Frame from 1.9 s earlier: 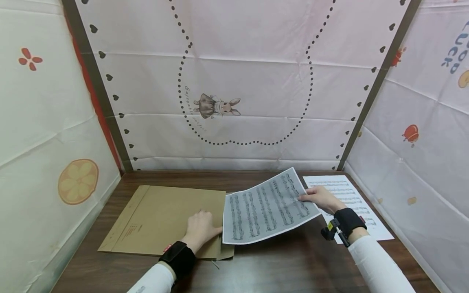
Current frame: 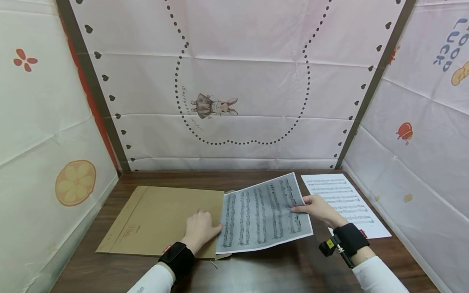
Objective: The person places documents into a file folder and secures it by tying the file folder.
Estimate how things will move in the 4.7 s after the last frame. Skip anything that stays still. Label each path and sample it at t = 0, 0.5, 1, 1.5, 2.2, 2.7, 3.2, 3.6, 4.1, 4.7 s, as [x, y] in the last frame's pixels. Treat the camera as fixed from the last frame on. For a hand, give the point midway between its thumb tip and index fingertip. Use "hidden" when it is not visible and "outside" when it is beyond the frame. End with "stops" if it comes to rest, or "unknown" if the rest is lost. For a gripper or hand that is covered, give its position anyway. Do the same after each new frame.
gray sheet of music: [263, 214] [263, 214] [262, 215] [259, 213] [258, 216] [253, 213] [236, 217] [234, 220] [229, 220] [227, 218]
left hand: [207, 226] [207, 224] [205, 221] stops
right hand: [280, 209] [281, 210] [280, 211] [277, 214] [275, 208] [273, 208] [256, 215] [247, 218] [232, 217] [223, 214]

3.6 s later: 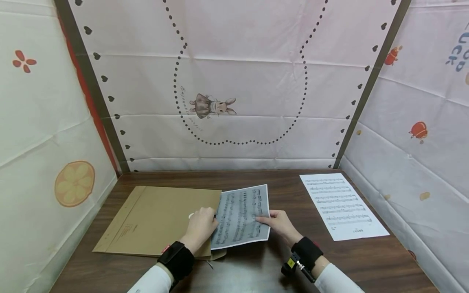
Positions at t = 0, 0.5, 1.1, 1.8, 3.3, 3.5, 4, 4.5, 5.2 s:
gray sheet of music: [233, 218] [229, 218] [226, 216] [227, 220] [229, 220] [227, 221] [226, 225] [227, 220] [226, 219]
right hand: [247, 216] [231, 215] [223, 212] [224, 215] [223, 214] [219, 214] [216, 218] [217, 219] [212, 217]

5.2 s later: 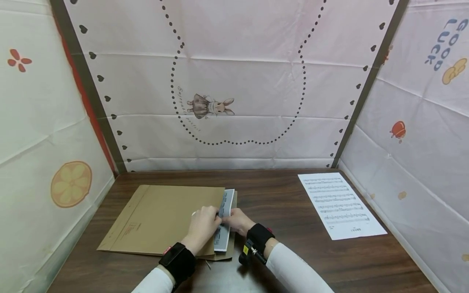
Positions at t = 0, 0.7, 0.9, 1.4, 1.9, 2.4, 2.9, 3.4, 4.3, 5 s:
left hand: [207, 219] [207, 218] [207, 218] [208, 215] [209, 215] [210, 215] [209, 223] [212, 228] [210, 240] [216, 245]
right hand: [211, 217] [206, 218] [203, 218] [201, 216] [204, 219] [215, 217] [231, 210] [255, 205] [306, 212] [314, 221]

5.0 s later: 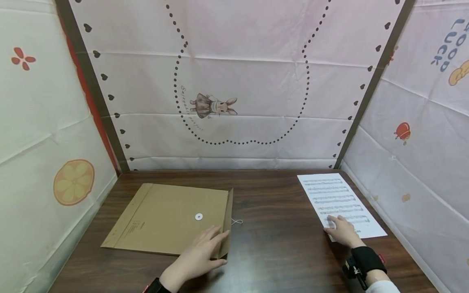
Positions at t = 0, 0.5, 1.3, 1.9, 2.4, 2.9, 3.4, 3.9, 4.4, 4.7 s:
white sheet of music: [338, 203] [323, 207] [299, 214] [283, 218] [277, 223] stops
left hand: [218, 245] [221, 245] [251, 255] [252, 255] [251, 255] stops
right hand: [316, 222] [302, 226] [274, 237] [260, 247] [254, 252] [263, 244] [286, 227] [286, 223] [283, 224] [281, 223]

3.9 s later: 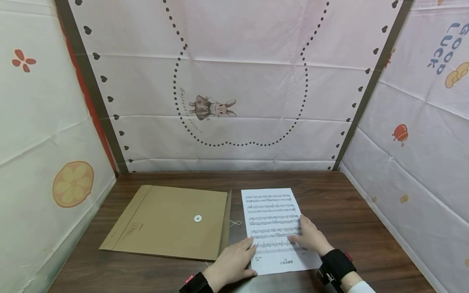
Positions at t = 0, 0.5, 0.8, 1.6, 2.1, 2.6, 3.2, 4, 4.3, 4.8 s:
white sheet of music: [277, 227] [277, 227] [276, 225] [274, 221] [275, 212] [276, 207] [273, 204] [263, 214] [263, 213] [264, 206]
left hand: [248, 258] [248, 258] [248, 258] [248, 256] [244, 237] [248, 239] [234, 230] [212, 225] [210, 220] [210, 217]
right hand: [285, 224] [282, 226] [280, 225] [277, 220] [280, 213] [281, 209] [282, 209] [278, 215] stops

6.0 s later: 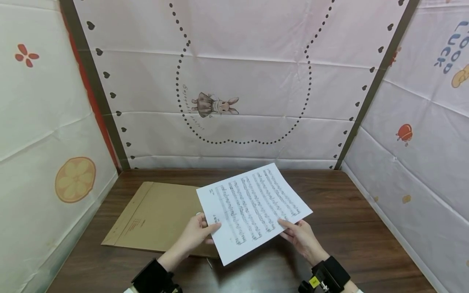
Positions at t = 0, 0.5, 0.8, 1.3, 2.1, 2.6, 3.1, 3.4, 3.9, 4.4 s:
white sheet of music: [251, 210] [244, 216] [245, 220] [245, 226] [248, 226] [261, 220] [270, 218] [274, 217] [275, 223] [274, 217]
left hand: [210, 220] [202, 224] [200, 228] [198, 230] [198, 225] [200, 222] [207, 220] [209, 222] stops
right hand: [270, 216] [279, 215] [276, 221] [273, 224] [274, 225] [284, 219] [293, 218] [297, 217] [297, 216] [296, 210]

